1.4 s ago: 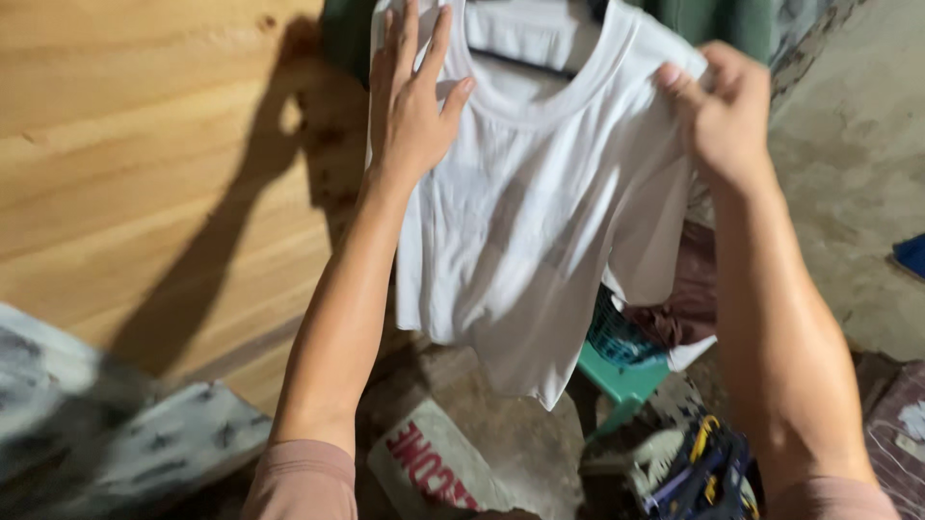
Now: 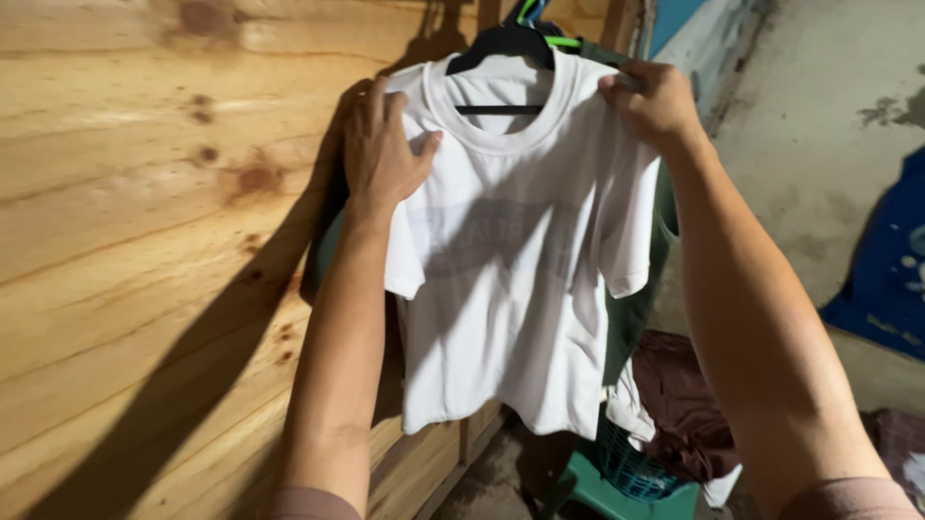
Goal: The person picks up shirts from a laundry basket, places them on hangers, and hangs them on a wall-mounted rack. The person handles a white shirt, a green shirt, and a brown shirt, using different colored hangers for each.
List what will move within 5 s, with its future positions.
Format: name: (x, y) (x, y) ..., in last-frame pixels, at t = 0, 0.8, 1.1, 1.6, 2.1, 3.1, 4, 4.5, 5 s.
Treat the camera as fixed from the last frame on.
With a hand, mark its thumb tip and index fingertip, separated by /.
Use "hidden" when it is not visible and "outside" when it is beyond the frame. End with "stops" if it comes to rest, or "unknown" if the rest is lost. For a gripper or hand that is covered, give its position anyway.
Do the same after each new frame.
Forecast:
white T-shirt on black hanger: (506, 246) (422, 211) stops
brown shirt: (679, 402) (679, 402) (679, 402) (679, 402) (679, 402) (679, 402) (740, 367) (838, 417) outside
dark gray plastic hanger: hidden hidden hidden hidden (653, 471) (702, 465) (711, 430) (732, 424) outside
left hand: (437, 138)/(402, 97) (539, 350)/(527, 330) (603, 448)/(597, 436) (644, 432)/(639, 415) (687, 389)/(690, 369) (684, 493)/(684, 478) (676, 416)/(661, 418) (734, 395)/(743, 414) (774, 514)/outside
right hand: (608, 82)/(622, 72) (671, 327)/(683, 303) (701, 449)/(704, 432) outside (655, 506)/(663, 505) (694, 500)/(698, 493) (685, 450)/(674, 451) (730, 437)/(708, 447) outside

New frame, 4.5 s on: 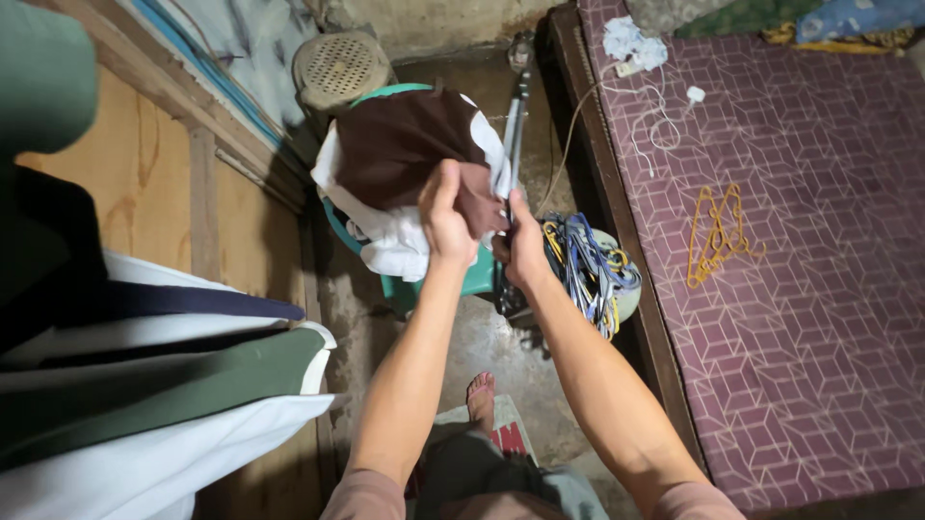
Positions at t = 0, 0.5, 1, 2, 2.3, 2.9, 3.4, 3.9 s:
brown shirt: (419, 156) (564, 253) (673, 478) outside outside outside outside outside
dark gray plastic hanger: (512, 181) (644, 234) (757, 449) outside outside outside outside outside
left hand: (443, 167)/(468, 177) (540, 249)/(551, 256) (711, 425)/(702, 408) outside outside outside outside outside
right hand: (516, 194)/(500, 216) (626, 278)/(613, 276) (718, 476)/(701, 445) outside outside outside outside outside

